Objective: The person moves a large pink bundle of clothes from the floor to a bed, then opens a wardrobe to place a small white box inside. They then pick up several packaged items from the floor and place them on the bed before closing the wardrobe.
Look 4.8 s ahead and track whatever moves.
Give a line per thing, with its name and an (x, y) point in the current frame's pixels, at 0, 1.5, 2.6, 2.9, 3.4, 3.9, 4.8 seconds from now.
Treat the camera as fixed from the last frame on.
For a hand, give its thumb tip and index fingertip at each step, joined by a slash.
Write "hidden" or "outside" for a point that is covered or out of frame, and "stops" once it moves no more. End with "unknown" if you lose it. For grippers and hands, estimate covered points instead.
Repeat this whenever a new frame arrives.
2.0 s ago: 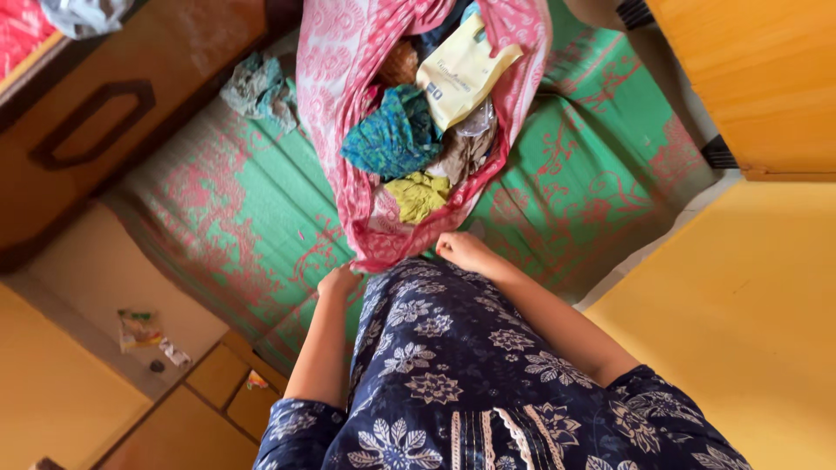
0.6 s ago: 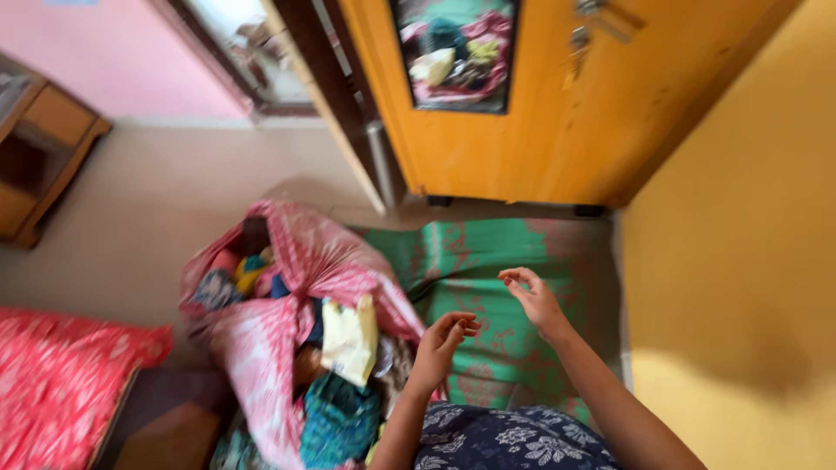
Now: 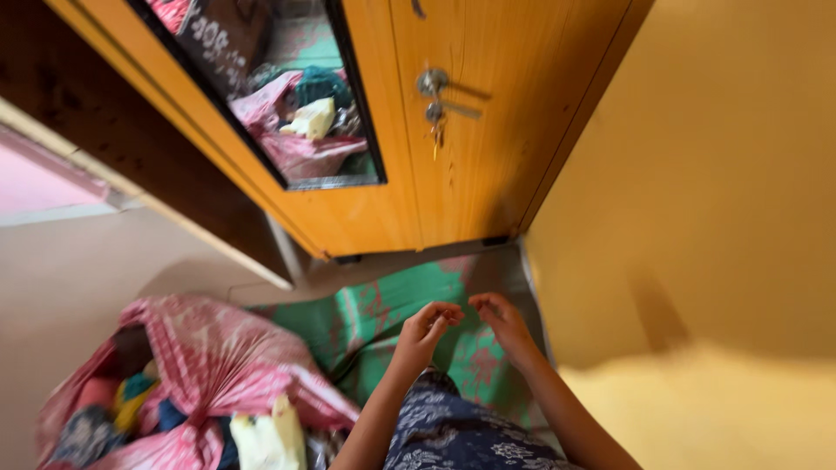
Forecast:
plain orange wardrobe door with lock: (503, 111) outside outside outside outside outside (421, 89)
left hand: (446, 315)/(456, 309) (400, 17)/outside (505, 143)/(495, 111) (556, 170)/(598, 140) (690, 187)/(710, 157) (747, 214)/(759, 170) (403, 132)/(388, 108)
right hand: (481, 307)/(473, 303) (437, 109)/(447, 126) (534, 192)/(543, 167) (574, 230)/(576, 200) (709, 200)/(723, 160) (752, 202)/(766, 157) (449, 140)/(448, 119)

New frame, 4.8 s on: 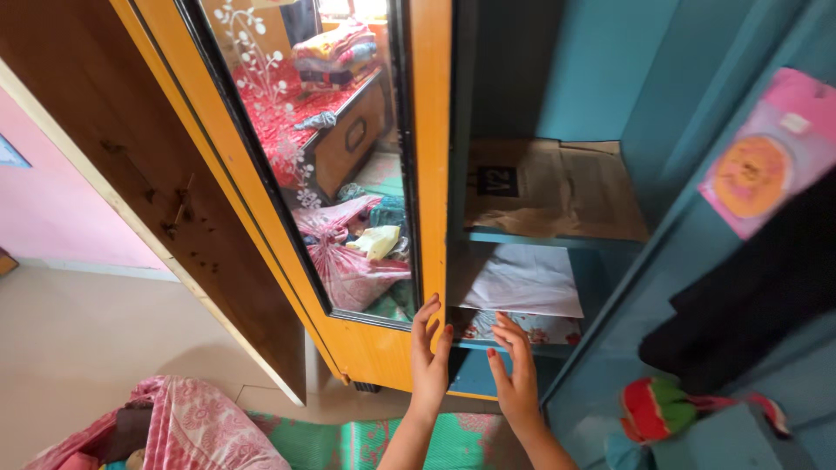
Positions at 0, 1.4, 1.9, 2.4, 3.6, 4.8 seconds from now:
mirrored wardrobe door: (333, 163) (383, 203) (375, 299) (354, 292) (355, 263) (197, 276)
left hand: (448, 331)/(439, 306) (418, 230)/(407, 220) unknown
right hand: (492, 350)/(495, 330) (450, 228)/(458, 216) (489, 245)/(493, 234) (496, 266)/(508, 257) (466, 261)/(489, 255) (388, 358)/(387, 336)

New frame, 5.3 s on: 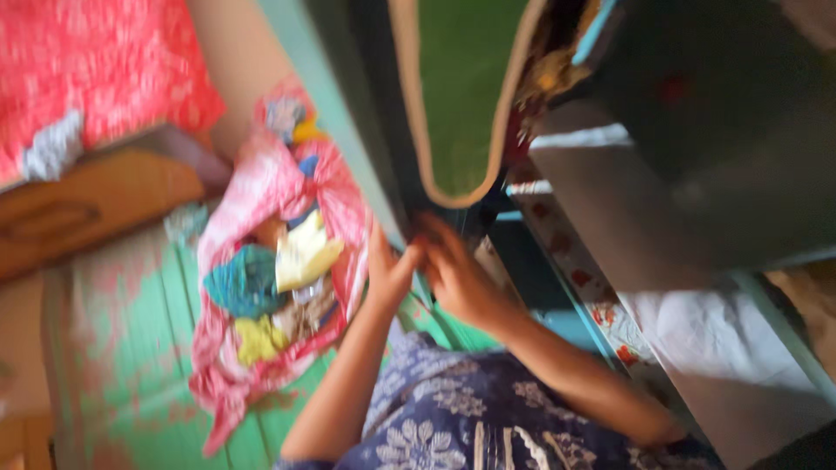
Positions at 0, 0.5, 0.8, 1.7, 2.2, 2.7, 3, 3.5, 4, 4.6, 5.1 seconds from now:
pink cloth bundle of clothes: (287, 248) (287, 248) (287, 248) (287, 248) (287, 248) (287, 248) (287, 248) (287, 248) (287, 248) (287, 248) (302, 224)
mirrored wardrobe door: (405, 104) (457, 118) (484, 73) (414, 142) (399, 174) stops
left hand: (422, 245)/(403, 213) (358, 181)/(352, 154) (333, 143)/(325, 119) (281, 242)/(281, 229) (208, 279)/(209, 268) (121, 279)/(129, 271) (125, 259)/(130, 250) (175, 200)/(178, 194) (186, 199)/(190, 196) (239, 209)/(236, 200) (275, 210)/(275, 196)
right hand: (423, 266)/(419, 236) (356, 217)/(342, 178) (320, 171)/(310, 136) (302, 154)/(318, 111) (209, 240)/(203, 209) (157, 248)/(150, 230) (171, 229)/(165, 213) (226, 178)/(222, 167) (258, 188)/(261, 178) (305, 208)/(308, 195) (319, 201)/(321, 183)

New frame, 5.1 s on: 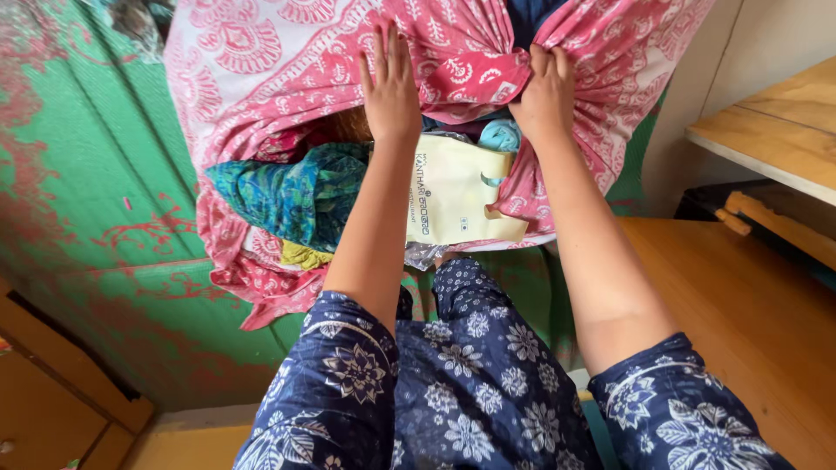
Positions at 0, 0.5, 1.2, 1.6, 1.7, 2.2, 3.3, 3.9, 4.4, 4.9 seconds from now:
pink cloth bundle of clothes: (431, 104) (427, 96) (428, 130) (389, 299) (372, 352) outside (178, 331) (156, 282) stops
left hand: (397, 88)/(403, 39) (425, 133)/(398, 111) (394, 450)/(388, 426) outside outside outside outside outside outside outside
right hand: (506, 96)/(534, 48) (509, 156)/(526, 122) (547, 450)/(557, 409) outside outside outside outside outside outside (611, 331)/(673, 187)

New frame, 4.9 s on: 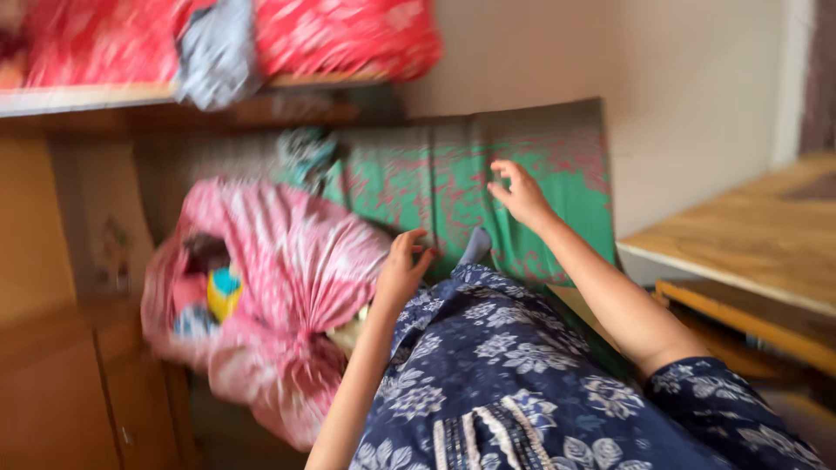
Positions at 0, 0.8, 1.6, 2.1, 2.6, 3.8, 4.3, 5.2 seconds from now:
wooden room door with bolt: (751, 235) (751, 235) outside outside outside outside (721, 113) (721, 113)
left hand: (432, 252)/(421, 233) (602, 44)/(611, 36) outside outside outside outside outside outside
right hand: (489, 189)/(494, 169) outside outside outside outside outside outside outside

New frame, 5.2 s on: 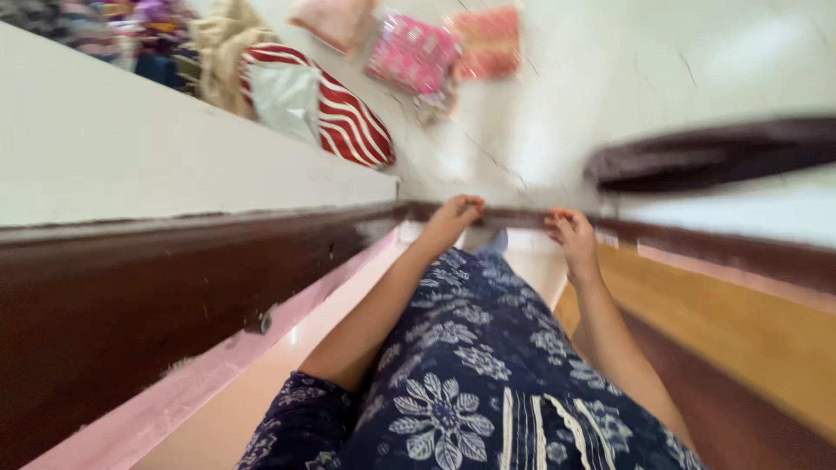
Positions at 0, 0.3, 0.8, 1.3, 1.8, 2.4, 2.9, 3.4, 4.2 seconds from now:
small cream floral garment with straps: (434, 104) (434, 104) (434, 104) (434, 104) (434, 104) (434, 104) (428, 104) (436, 64) (420, 82)
bright pink embroidered garment packet: (413, 55) (413, 55) (413, 55) (413, 55) (413, 55) (413, 55) (413, 55) (413, 55) (427, 74)
left hand: (481, 215)/(483, 206) (474, 141)/(477, 138) outside/(455, 0) outside (410, 40)/(412, 40) (438, 85)/(436, 83) (419, 70)/(412, 80) (432, 61)/(429, 79) (431, 78)/(420, 82)
right hand: (560, 217)/(554, 213) (556, 140)/(550, 140) (517, 53)/(511, 59) (482, 3)/(477, 12) (467, 5)/(469, 10) (476, 95)/(474, 96) (442, 95)/(440, 95) (444, 52)/(445, 51) (461, 66)/(460, 62)

